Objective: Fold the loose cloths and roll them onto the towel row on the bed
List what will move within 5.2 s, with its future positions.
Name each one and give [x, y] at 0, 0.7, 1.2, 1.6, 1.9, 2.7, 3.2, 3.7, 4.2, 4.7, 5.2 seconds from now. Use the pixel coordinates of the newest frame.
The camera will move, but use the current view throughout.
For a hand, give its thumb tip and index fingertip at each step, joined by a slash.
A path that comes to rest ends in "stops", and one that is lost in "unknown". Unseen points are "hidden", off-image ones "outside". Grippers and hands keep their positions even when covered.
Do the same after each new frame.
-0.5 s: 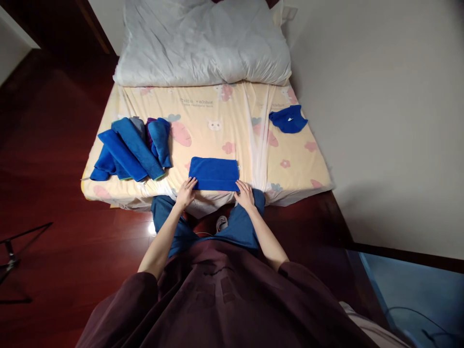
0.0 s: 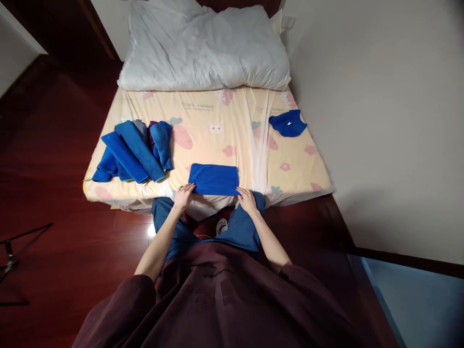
blue towel: [214, 180] [214, 182] [214, 183] [214, 183] [214, 182] [213, 186] [214, 186] [213, 185] [212, 187] [212, 187] [208, 203]
left hand: [190, 193]/[197, 185] [189, 187]/[188, 184] [190, 187]/[187, 183] [194, 191]/[198, 186] [196, 195]/[200, 182] [188, 197]/[195, 187] [189, 186]/[188, 183] [188, 182]/[188, 181] [197, 189]/[198, 196] [195, 182]/[194, 186] [196, 207]/[195, 201]
right hand: [240, 194]/[235, 188] [240, 188]/[241, 183] [240, 188]/[242, 183] [238, 191]/[234, 188] [234, 192]/[233, 184] [240, 194]/[234, 187] [238, 186]/[238, 184] [237, 185]/[237, 183] [230, 188]/[227, 180] [230, 190]/[227, 184] [223, 208]/[216, 204]

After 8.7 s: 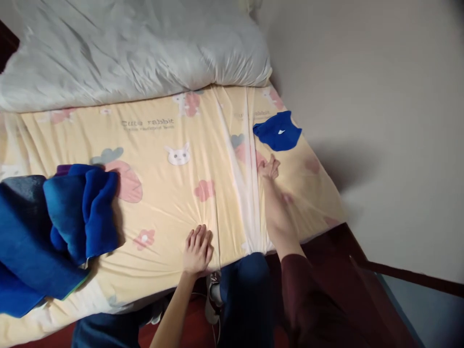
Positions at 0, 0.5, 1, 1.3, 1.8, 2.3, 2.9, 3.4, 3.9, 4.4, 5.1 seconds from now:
blue towel with white tag: [278, 131] [278, 146] [277, 258] [269, 322] outside outside outside outside outside outside outside
left hand: [208, 245]/[212, 232] [207, 246]/[212, 232] [211, 264]/[214, 246] outside outside outside unknown
right hand: [263, 162]/[273, 154] [278, 180]/[282, 174] outside outside unknown

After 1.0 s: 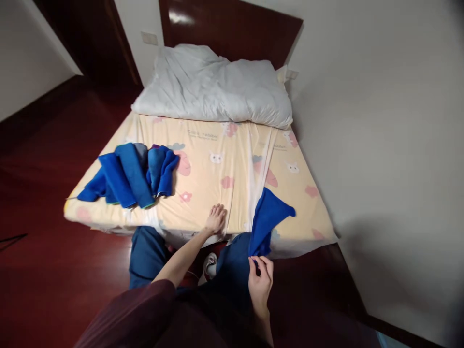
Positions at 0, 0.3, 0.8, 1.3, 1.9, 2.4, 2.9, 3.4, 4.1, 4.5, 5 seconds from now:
blue towel with white tag: [268, 217] [253, 241] [192, 303] [210, 299] [149, 295] [145, 306] [136, 310] [204, 229] [221, 252] [236, 231] [256, 169]
left hand: [224, 221]/[228, 211] [239, 278]/[242, 268] [180, 309]/[186, 304] [138, 267]/[141, 266] [37, 292]/[36, 289] outside outside [44, 223]/[79, 213] [97, 222]/[102, 214] [158, 173]/[156, 178] [169, 152]/[174, 149]
right hand: [252, 260]/[251, 258] [239, 277]/[236, 274] [178, 340]/[181, 337] [261, 297]/[266, 291] [227, 318]/[229, 316] outside [249, 317]/[247, 316] [360, 236]/[354, 227] [368, 276]/[371, 277] unknown

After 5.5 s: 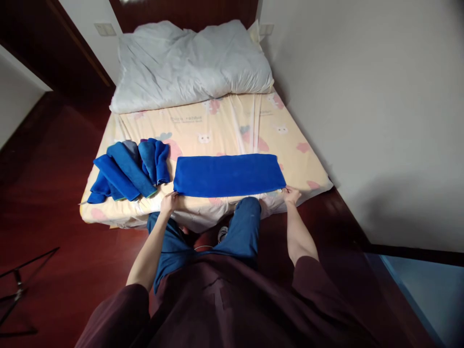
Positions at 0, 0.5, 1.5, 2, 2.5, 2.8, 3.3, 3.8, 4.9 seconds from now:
blue towel with white tag: [229, 175] [229, 176] [226, 184] [225, 179] [221, 171] [223, 171] [220, 171] [225, 169] [225, 169]
right hand: [285, 188]/[282, 186] [286, 193]/[283, 189] [273, 156]/[272, 152] [270, 156]/[270, 154] [266, 146]/[268, 143] [240, 155]/[242, 149] [263, 148]/[269, 144] [252, 173]/[256, 166] [244, 221]/[249, 210]

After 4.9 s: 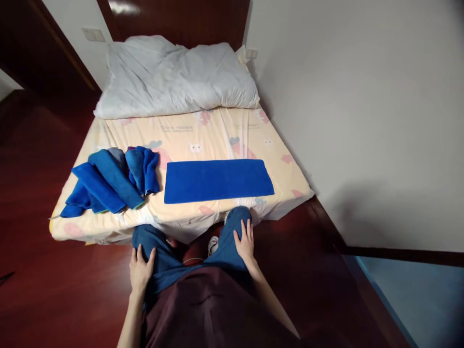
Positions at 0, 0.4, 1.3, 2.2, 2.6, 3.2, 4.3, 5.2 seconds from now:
blue towel with white tag: [218, 181] [218, 181] [218, 181] [219, 179] [220, 180] [219, 178] [210, 150] [189, 181]
left hand: [153, 249]/[141, 244] [159, 245]/[142, 241] [159, 245]/[142, 241] [217, 160]/[218, 158] [220, 160]/[220, 160] [219, 154]/[220, 153] [165, 106]/[162, 102] [133, 158]/[132, 149]
right hand: [236, 231]/[241, 220] [234, 224]/[240, 213] [225, 199]/[222, 198] [223, 198]/[221, 200] [224, 196]/[221, 199] [225, 195]/[222, 202] [263, 136]/[265, 137] [240, 161]/[247, 155]

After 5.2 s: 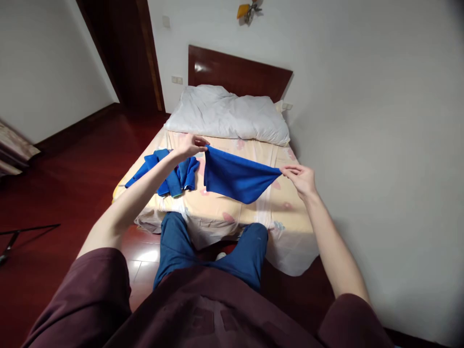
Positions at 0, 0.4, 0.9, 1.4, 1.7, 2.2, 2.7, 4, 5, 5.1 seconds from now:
blue towel with white tag: [238, 175] [237, 202] [235, 195] [231, 164] [222, 188] [224, 189] [224, 193] [223, 194] [217, 194] [217, 193]
left hand: [210, 150]/[209, 145] [203, 183]/[205, 181] [209, 165]/[211, 162] [203, 165]/[204, 164] [198, 204]/[198, 202] [199, 202]/[197, 201] [195, 207]/[194, 207] [198, 207]/[196, 209] stops
right hand: [279, 169]/[284, 168] [284, 203]/[287, 201] [269, 176]/[275, 177] [255, 182]/[259, 183] [236, 209]/[241, 212] [241, 212]/[244, 212] [239, 220]/[241, 221] [245, 182]/[243, 183] [216, 173]/[215, 174] [214, 172]/[214, 173]

